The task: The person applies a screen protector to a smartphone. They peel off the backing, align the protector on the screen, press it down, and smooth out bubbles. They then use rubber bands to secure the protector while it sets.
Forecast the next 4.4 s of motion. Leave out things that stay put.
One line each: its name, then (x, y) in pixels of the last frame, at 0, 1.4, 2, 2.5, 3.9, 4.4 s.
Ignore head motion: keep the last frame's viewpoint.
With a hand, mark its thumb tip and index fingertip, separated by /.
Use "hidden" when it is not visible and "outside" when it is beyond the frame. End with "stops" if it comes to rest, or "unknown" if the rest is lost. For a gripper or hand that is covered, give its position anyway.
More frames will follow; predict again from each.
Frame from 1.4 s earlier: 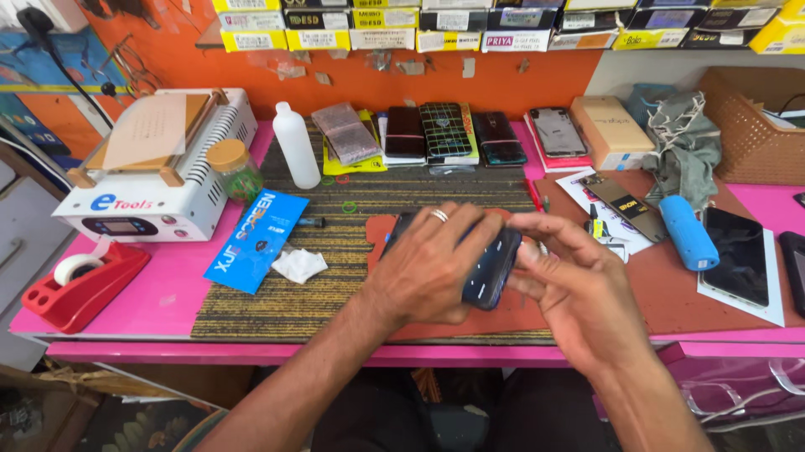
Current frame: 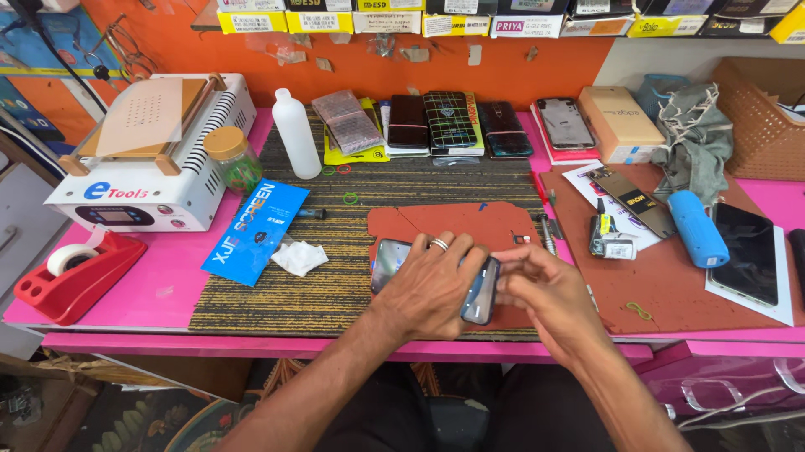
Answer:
blue-edged smartphone: (434, 279) (476, 289) (468, 289) (454, 250) (454, 268) (455, 269)
left hand: (458, 310)/(476, 260) (439, 298)/(444, 277) (440, 298)/(449, 280) (465, 254)/(464, 234) (460, 272)/(466, 256) (458, 270)/(464, 254)
right hand: (505, 282)/(496, 260) (508, 290)/(508, 270) (487, 299)/(486, 278) (485, 277)/(482, 256) (494, 257)/(491, 239) (490, 257)/(489, 244)

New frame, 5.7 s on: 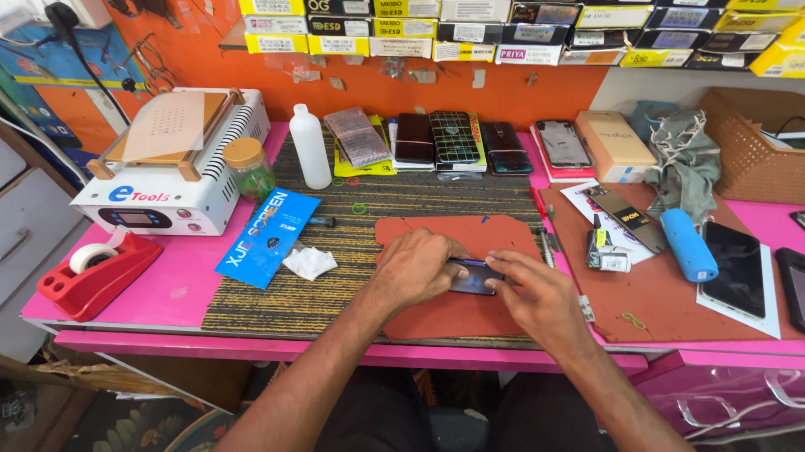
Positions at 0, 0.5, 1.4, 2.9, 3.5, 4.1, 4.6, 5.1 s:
blue-edged smartphone: (455, 274) (464, 273) (460, 225) (478, 220) (451, 217) (452, 251) (458, 250) (468, 252)
yellow-green rubber band: (633, 320) hidden hidden hidden (458, 209) (453, 241) (461, 239) (473, 242)
left hand: (462, 273)/(465, 259) (454, 281)/(456, 266) (460, 211)/(463, 202) (487, 214)/(487, 195) (450, 199)/(443, 191) (425, 258)/(429, 263) (273, 163)/(271, 160) (338, 184)/(338, 187)
right hand: (488, 283)/(487, 259) (616, 295)/(620, 276) (482, 219)/(476, 217) (494, 209)/(490, 188) (475, 231)/(485, 214) (479, 283)/(494, 215) (475, 270)/(501, 217) (499, 258)/(519, 217)

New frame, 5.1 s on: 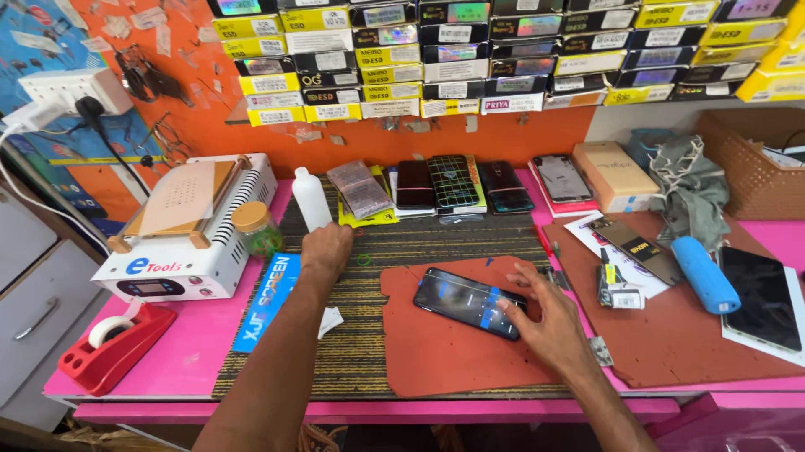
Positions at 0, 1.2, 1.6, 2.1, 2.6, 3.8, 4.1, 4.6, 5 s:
blue-edged smartphone: (470, 303) (470, 303) (470, 303) (495, 267) (478, 283) (473, 297) (473, 296) (469, 291) (461, 279)
yellow-green rubber band: (473, 294) hidden hidden hidden hidden hidden hidden (454, 297) (450, 287)
green rubber band: hidden (527, 278) (562, 272) (560, 279) (505, 264) (495, 275) (494, 286) (488, 282) (473, 265)
left hand: (342, 239)/(342, 242) (515, 280)/(517, 288) (532, 300)/(526, 287) (510, 293)/(491, 239) (484, 283)/(470, 252) (479, 278)/(480, 263) (481, 276)/(482, 262) (465, 258)/(502, 249) (433, 227)/(468, 213)
right hand: (504, 306)/(520, 262) (545, 281)/(538, 279) (568, 274)/(562, 247) (559, 276)/(562, 243) (499, 279)/(500, 250) (490, 289)/(490, 267) (478, 311)/(477, 290) (483, 301)/(472, 292) (494, 286)/(479, 292)

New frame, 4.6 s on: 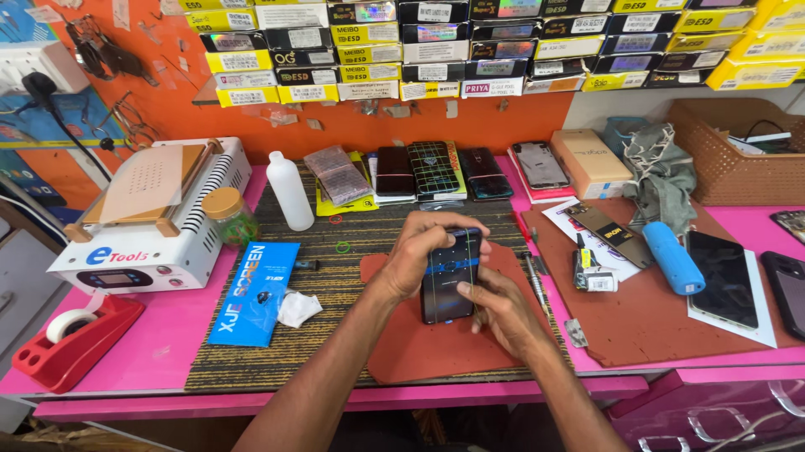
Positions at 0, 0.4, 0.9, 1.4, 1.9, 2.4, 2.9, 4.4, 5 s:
blue-edged smartphone: (450, 275) (443, 262) (436, 264) (445, 297) (454, 299) stops
glass jar of green rubber bands: (233, 222) (233, 222) (233, 222) (233, 222) (261, 232) (291, 242) (443, 253) (497, 238) (461, 233)
round wooden jar lid: (221, 201) (221, 201) (221, 201) (221, 201) (248, 205) (277, 208) (430, 222) (361, 254) (367, 260)
yellow-green rubber band: (435, 281) (431, 271) (426, 271) (448, 305) hidden hidden hidden hidden hidden
green rubber band: (469, 266) (455, 250) (448, 253) (452, 286) hidden hidden hidden hidden hidden
left hand: (446, 242)/(484, 233) (414, 211)/(449, 196) (396, 218)/(423, 203) (349, 231)/(356, 228) (232, 207)/(216, 172) (299, 222)/(276, 214) (456, 217)/(420, 243) (399, 292)/(423, 250) (435, 248)/(461, 203)
right hand: (464, 285)/(453, 277) (475, 271)/(461, 276) (447, 307)/(474, 248) (470, 334)/(484, 246) (468, 291)/(484, 234) (434, 305)/(445, 241) (428, 275)/(451, 216) (471, 264)/(508, 212) (480, 236)/(470, 229)

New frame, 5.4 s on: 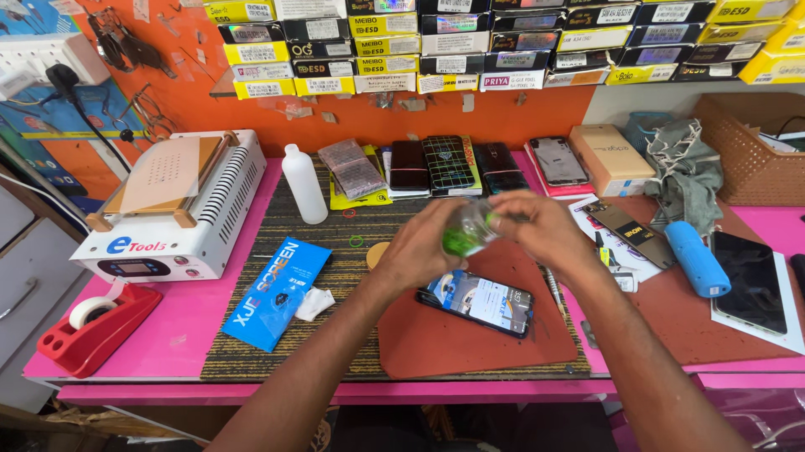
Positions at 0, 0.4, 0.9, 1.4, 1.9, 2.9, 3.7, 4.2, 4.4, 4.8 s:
blue-edged smartphone: (475, 300) (475, 300) (475, 300) (475, 300) (497, 280) (483, 271) (477, 286) stops
glass jar of green rubber bands: (469, 230) (412, 201) (401, 213) stops
thin green rubber band: hidden (492, 250) (489, 237) (549, 256) (572, 262) (492, 242) (493, 244) (485, 246) (480, 245) (484, 259)
left hand: (464, 268)/(466, 202) (424, 231)/(394, 191) (485, 246)/(483, 232) (526, 282)/(526, 279) (497, 316)/(504, 245) (511, 280)/(459, 228) (484, 245)/(485, 237) (474, 244)/(479, 211) (474, 246)/(477, 204) (483, 224)/(509, 231)
right hand: (497, 223)/(491, 220) (504, 247)/(501, 243) (497, 251)/(492, 231) (562, 263)/(548, 240) (562, 273)/(572, 236) (480, 271)/(492, 219) (485, 271)/(486, 223) (474, 274)/(480, 221) (473, 276)/(475, 225) (480, 283)/(481, 257)

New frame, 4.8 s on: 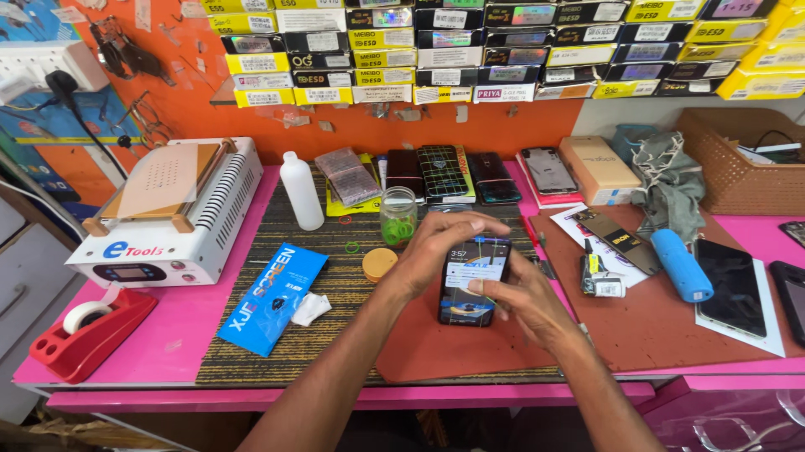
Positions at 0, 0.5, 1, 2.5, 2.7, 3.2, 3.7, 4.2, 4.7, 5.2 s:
blue-edged smartphone: (473, 281) (472, 272) (452, 288) (439, 313) (432, 308) (426, 298) (427, 301) (449, 286) (450, 317) (456, 314)
thin yellowish rubber band: hidden hidden (481, 257) (475, 262) (475, 274) (491, 280) (486, 298) (490, 284) (492, 281) (460, 268)
left hand: (478, 226)/(503, 234) (452, 178)/(481, 209) (385, 226)/(412, 229) (402, 265)/(459, 271) (397, 257)/(459, 272) (412, 237)/(465, 273) (421, 232)/(469, 287) (456, 243)/(474, 295) (467, 255)/(485, 330) (424, 250)/(487, 291)
right hand: (475, 284)/(476, 260) (478, 286)/(470, 278) (514, 278)/(494, 261) (478, 264)/(472, 268) (475, 272)/(471, 283) (507, 274)/(491, 251) (490, 302)/(489, 285) (529, 272)/(495, 249) (520, 263)/(505, 252) (523, 266)/(519, 254)

